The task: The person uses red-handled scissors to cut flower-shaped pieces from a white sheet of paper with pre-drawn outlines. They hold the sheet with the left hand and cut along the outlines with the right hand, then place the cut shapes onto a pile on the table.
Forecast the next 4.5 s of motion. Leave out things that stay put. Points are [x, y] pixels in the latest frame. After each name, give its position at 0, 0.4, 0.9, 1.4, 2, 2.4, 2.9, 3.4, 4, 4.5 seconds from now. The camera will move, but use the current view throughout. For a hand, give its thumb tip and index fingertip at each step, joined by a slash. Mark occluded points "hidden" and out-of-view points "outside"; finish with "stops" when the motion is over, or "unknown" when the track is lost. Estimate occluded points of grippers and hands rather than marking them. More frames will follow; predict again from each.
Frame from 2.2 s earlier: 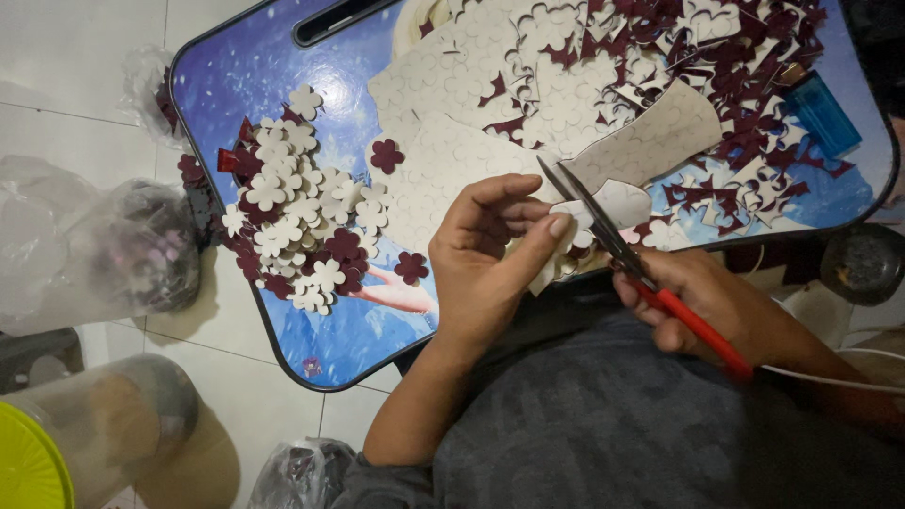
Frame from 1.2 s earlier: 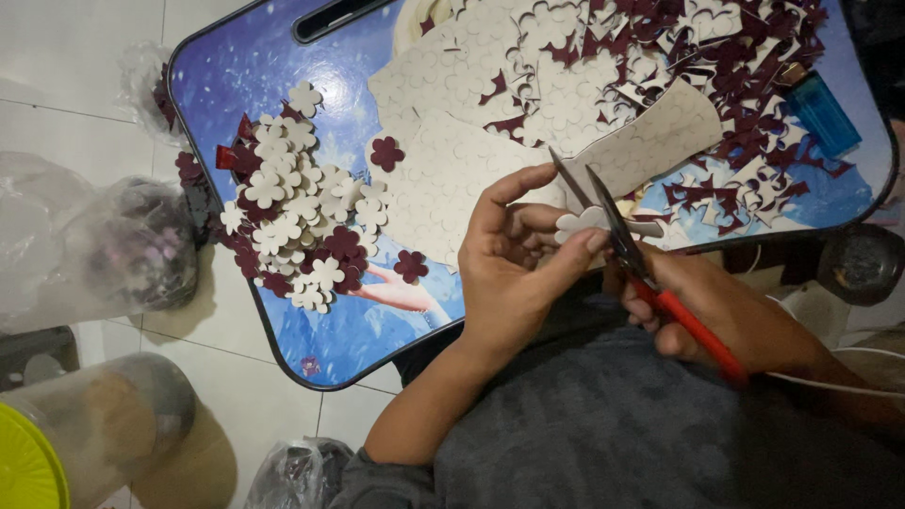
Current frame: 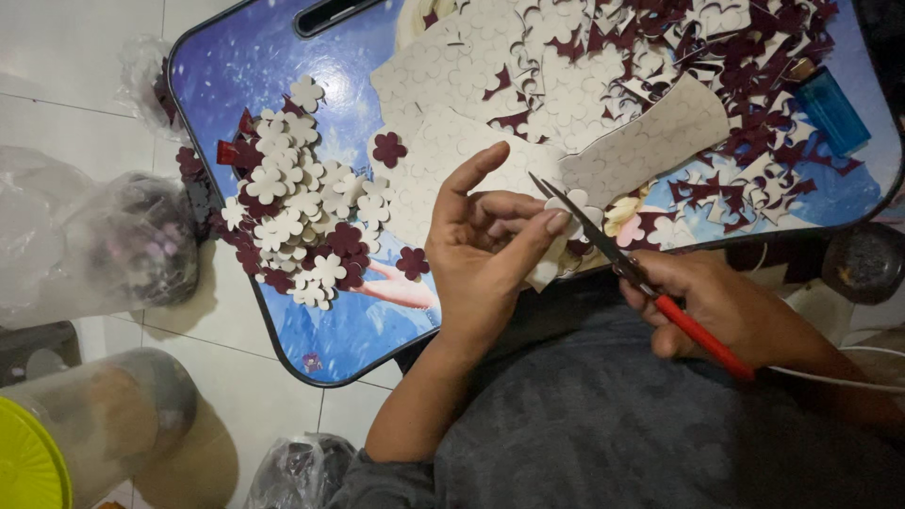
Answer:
red-handled scissors: [626, 264] [626, 263] [621, 250] [617, 246] [638, 261] [634, 256] stops
white paper flower cutout: [574, 213] [573, 214] [588, 208] [587, 203] [607, 230] [600, 229] [587, 228] [575, 224] [588, 233] [572, 229]
left hand: [551, 218]/[502, 150] [562, 226]/[525, 162] [592, 221]/[579, 222] [594, 222]/[580, 215] [603, 238]/[590, 209] [592, 242]/[581, 207] [574, 234]/[558, 197] [555, 216]/[528, 167] [590, 238]/[552, 165] [575, 235]/[533, 156]
right hand: [660, 343]/[647, 313] [652, 338]/[621, 300] [656, 325]/[582, 259] [640, 319]/[613, 289] [681, 322]/[589, 258] [678, 322]/[613, 289] [674, 319]/[620, 292] [666, 328]/[635, 302] [661, 331]/[597, 256] [660, 336]/[622, 297]

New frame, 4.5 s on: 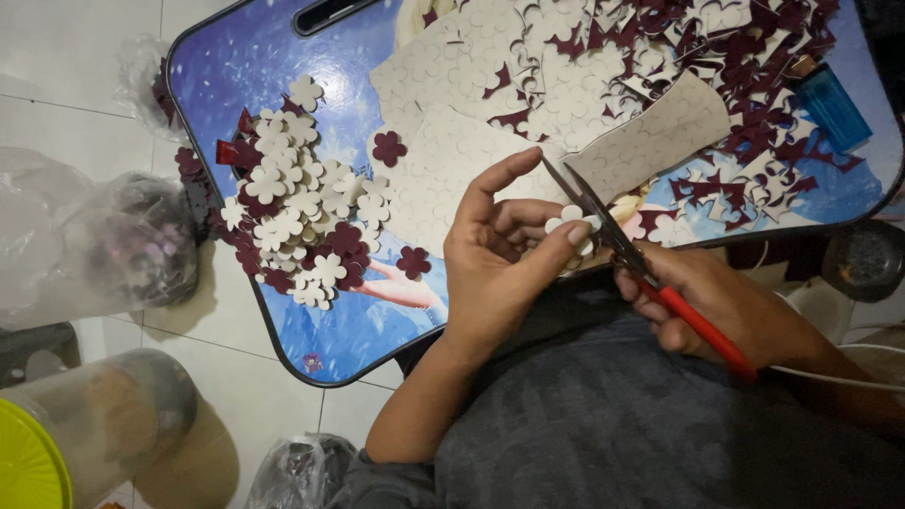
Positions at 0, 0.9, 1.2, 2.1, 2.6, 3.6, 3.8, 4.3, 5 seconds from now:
red-handled scissors: [632, 260] [629, 267] [628, 267] [676, 198] [674, 186] [678, 189] [672, 196] [625, 225] [593, 233]
white paper flower cutout: [573, 228] [555, 224] [552, 220] [541, 185] [462, 194] hidden hidden hidden hidden
small white paper offcut: hidden hidden hidden hidden hidden hidden hidden [500, 177] [490, 207]
left hand: [576, 234]/[534, 155] [550, 220]/[509, 154] [546, 220]/[512, 159] [469, 173]/[505, 151] [469, 203]/[438, 161] [610, 237]/[618, 208] [621, 226]/[628, 200] [493, 166]/[484, 138] [503, 214]/[490, 182]
right hand: [662, 335]/[623, 295] [661, 339]/[650, 312] [653, 343]/[655, 311] [756, 208]/[660, 276] [735, 193]/[648, 257] [715, 206]/[659, 253] [706, 223]/[653, 253] [638, 279]/[603, 257] [607, 284]/[567, 268]

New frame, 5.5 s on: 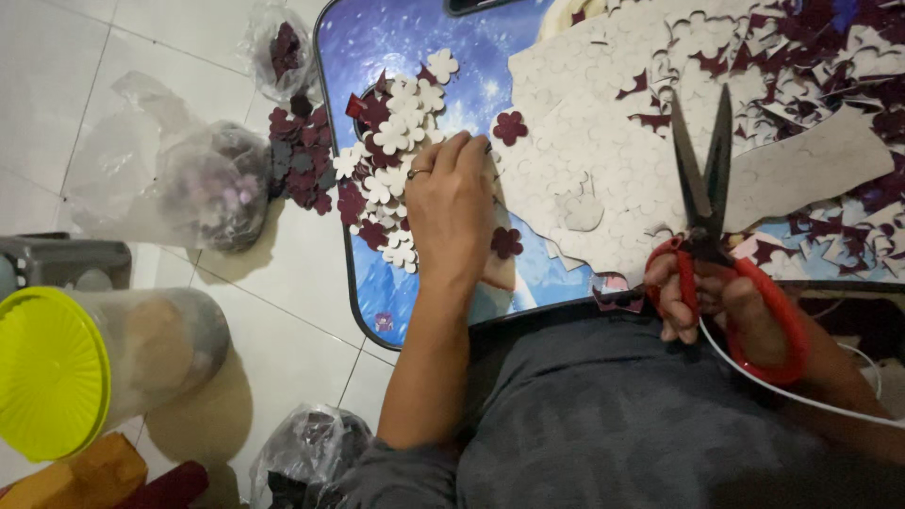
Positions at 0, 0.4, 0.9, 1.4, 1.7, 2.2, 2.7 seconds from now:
red-handled scissors: [703, 238] [692, 248] [767, 241] [791, 225] [807, 255] [809, 250] [807, 237]
maroon flower cutout: hidden hidden [650, 307] [671, 308] [675, 288] [677, 277] [689, 283]
left hand: [476, 164]/[479, 135] [529, 176]/[531, 169] [647, 331]/[665, 334] [655, 312]/[654, 283] [667, 301]/[674, 266] [666, 280]/[673, 254] [675, 285]/[680, 231]
right hand: [735, 273]/[649, 284] [713, 286]/[647, 280] [666, 309]/[675, 268] [688, 298]/[701, 268] [695, 300]/[699, 278] [711, 294]/[726, 268] [713, 284]/[727, 260]

